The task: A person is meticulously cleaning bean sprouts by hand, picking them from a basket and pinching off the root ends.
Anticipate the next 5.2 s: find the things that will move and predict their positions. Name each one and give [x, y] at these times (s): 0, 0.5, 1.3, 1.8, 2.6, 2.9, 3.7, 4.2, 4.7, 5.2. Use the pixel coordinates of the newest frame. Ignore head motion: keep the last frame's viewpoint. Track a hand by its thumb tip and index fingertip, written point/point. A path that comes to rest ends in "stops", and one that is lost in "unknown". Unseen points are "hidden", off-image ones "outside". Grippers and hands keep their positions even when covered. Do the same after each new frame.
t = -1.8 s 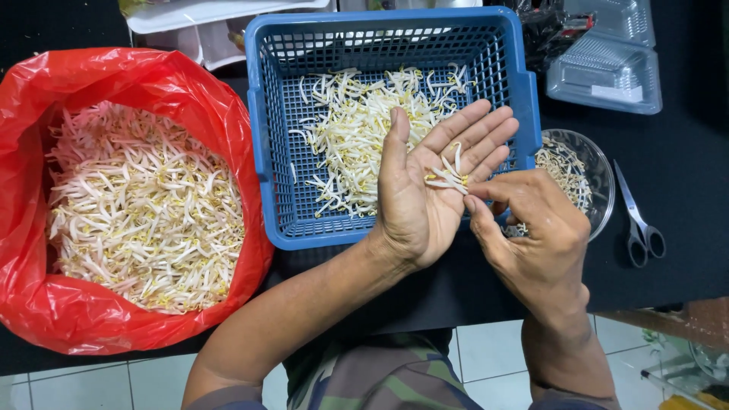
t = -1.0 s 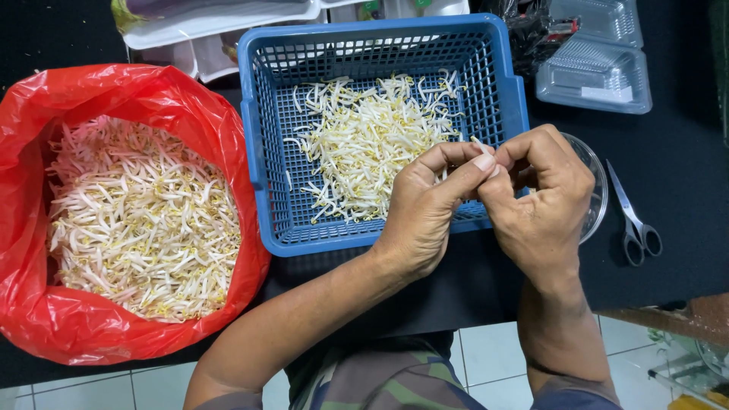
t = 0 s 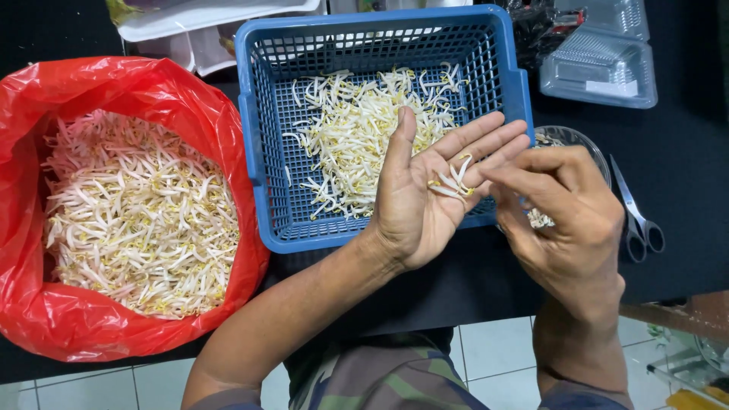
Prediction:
small bunch of bean sprouts: [452, 182] [446, 185] hidden hidden [449, 183] [449, 179] [447, 180] [442, 185] [439, 182] [437, 179]
single bean sprout: hidden hidden hidden hidden hidden hidden [454, 164] [471, 156] [490, 141] [479, 134]
left hand: [406, 107]/[504, 115] [414, 113]/[495, 122] [486, 151]/[486, 144] [465, 131]/[474, 140] [382, 110]/[492, 102] [388, 109]/[495, 102] [398, 112]/[490, 105] [409, 116]/[478, 115] [475, 140]/[481, 136] [484, 149]/[482, 136]
right hand: [493, 180]/[490, 167] [476, 170]/[474, 160] [490, 142]/[492, 140] [551, 155]/[543, 172] [462, 203]/[473, 194] [473, 189]/[476, 194] [463, 172]/[476, 182] [461, 164]/[473, 140] [497, 135]/[507, 131] [494, 147]/[492, 149]

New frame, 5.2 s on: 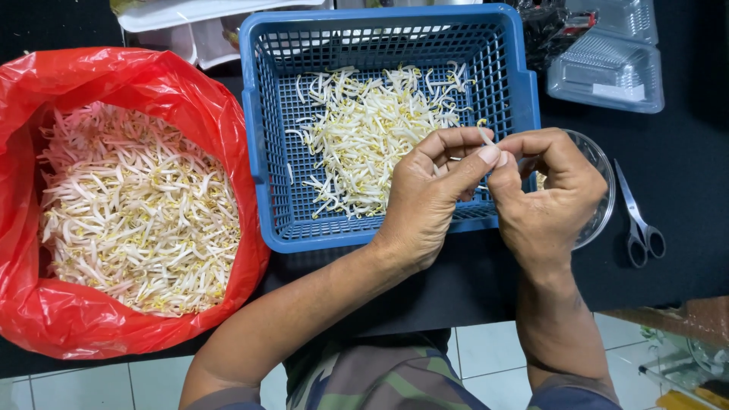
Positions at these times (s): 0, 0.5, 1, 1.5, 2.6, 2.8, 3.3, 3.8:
small bunch of bean sprouts: [441, 181] [439, 178] [462, 192] [449, 199] [432, 190] [442, 191] [468, 176] [490, 139]
left hand: [492, 151]/[489, 137] [410, 112]/[483, 112] [426, 118]/[489, 118] [458, 143]/[505, 141] [404, 115]/[480, 124] [391, 110]/[483, 110] [421, 125]/[490, 109] [495, 154]/[496, 159]
right hand: [501, 149]/[499, 152] [600, 160]/[577, 172] [485, 197]/[496, 177] [516, 159]/[527, 153] [589, 163]/[579, 185] [583, 178]/[584, 168] [479, 177]/[480, 187] [505, 158]/[505, 165]

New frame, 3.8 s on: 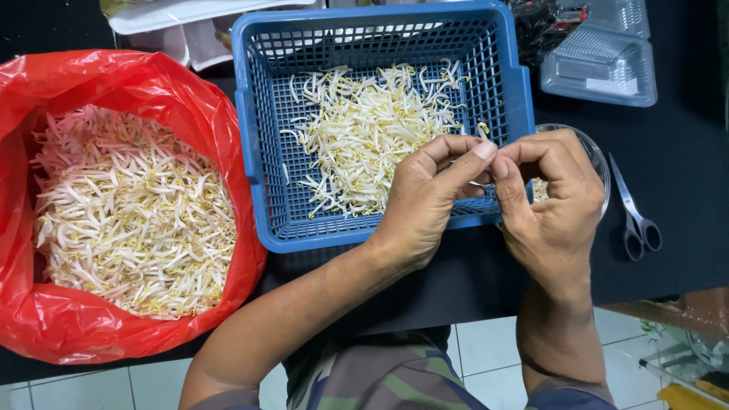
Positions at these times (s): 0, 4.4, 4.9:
left hand: [489, 150]/[490, 155] [129, 203]/[108, 190] [27, 204]/[69, 171]

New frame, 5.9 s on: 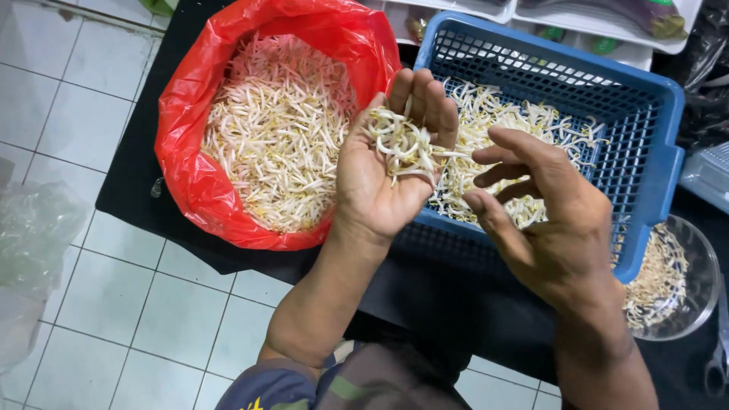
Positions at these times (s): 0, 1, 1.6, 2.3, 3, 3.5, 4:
large handful of bean sprouts: [402, 143] [484, 169] [508, 192] [519, 187] [545, 193] [550, 189] [540, 184]
left hand: [384, 96]/[405, 76] [489, 116]/[519, 127] [540, 153]/[548, 148] [545, 133]/[564, 158] [562, 139]/[580, 158] [558, 139]/[577, 158] [558, 137]/[584, 148]
right hand: [466, 194]/[496, 133] [594, 136]/[585, 124] [575, 143]/[578, 141] outside/[712, 254] [570, 181]/[581, 144] [548, 163]/[565, 150] [596, 135]/[602, 152]

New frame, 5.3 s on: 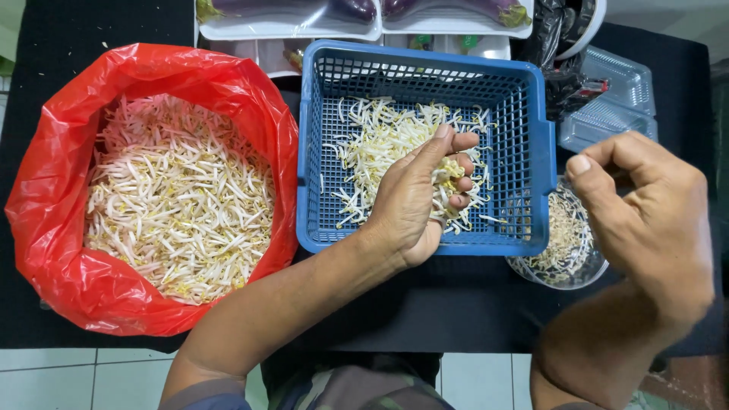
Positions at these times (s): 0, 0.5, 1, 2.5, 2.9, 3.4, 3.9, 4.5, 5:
large handful of bean sprouts: [447, 182] [461, 202] [458, 203] [458, 186] [465, 193] [468, 198] [469, 204] [461, 201] [456, 196]
single bean sprout: hidden hidden hidden [491, 135] [504, 132] [501, 148] [506, 161] [499, 158] [487, 149]
left hand: [449, 128]/[475, 138] [467, 146]/[498, 164] [462, 148]/[486, 160] [467, 137]/[490, 137] [487, 154]/[496, 153] [491, 156]/[500, 165] [502, 170]/[501, 176] [488, 155]/[499, 148] [479, 152]/[487, 146]
right hand: [573, 155]/[577, 184] [551, 228]/[554, 215] [460, 178]/[471, 179] [511, 122]/[515, 124] [517, 129]/[517, 116] [512, 142]/[514, 139] [516, 148]/[517, 153] [520, 167]/[517, 168] [493, 156]/[489, 152]

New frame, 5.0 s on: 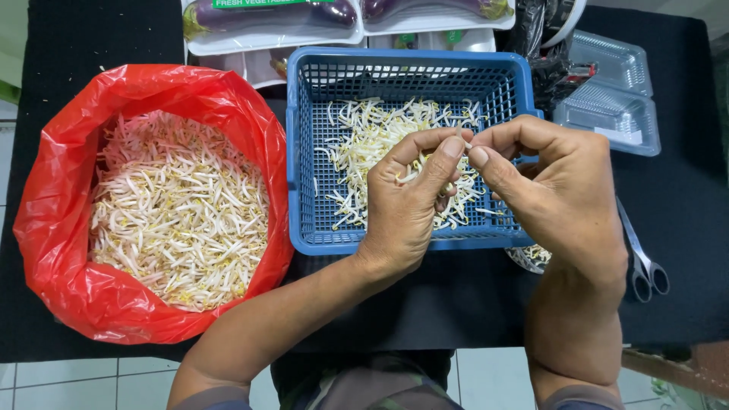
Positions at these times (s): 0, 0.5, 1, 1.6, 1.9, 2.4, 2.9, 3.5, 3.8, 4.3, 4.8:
large handful of bean sprouts: [437, 190] [442, 190] [433, 191] [445, 203] [449, 205] [444, 211] [444, 197] [435, 189] [435, 186] [440, 194] [434, 187]
single bean sprout: hidden hidden hidden hidden hidden [442, 175] [466, 161] [475, 143] [478, 149] [477, 140] [450, 131]
left hand: [456, 145]/[465, 139] [467, 156]/[467, 150] [427, 139]/[464, 146] [434, 156]/[486, 163] [438, 149]/[486, 167] [428, 150]/[471, 165] [446, 153]/[466, 170] [436, 148]/[459, 160] [432, 144]/[457, 159] [457, 154]/[474, 149] [451, 142]/[455, 138]
right hand: [470, 148]/[467, 145] [462, 143]/[480, 164] [578, 206]/[578, 226] [586, 210]/[585, 214] [497, 219]/[507, 189] [442, 182]/[455, 178] [470, 157]/[465, 159] [479, 145]/[477, 152] [473, 156]/[473, 162] [489, 144]/[475, 124] [466, 138]/[466, 138]

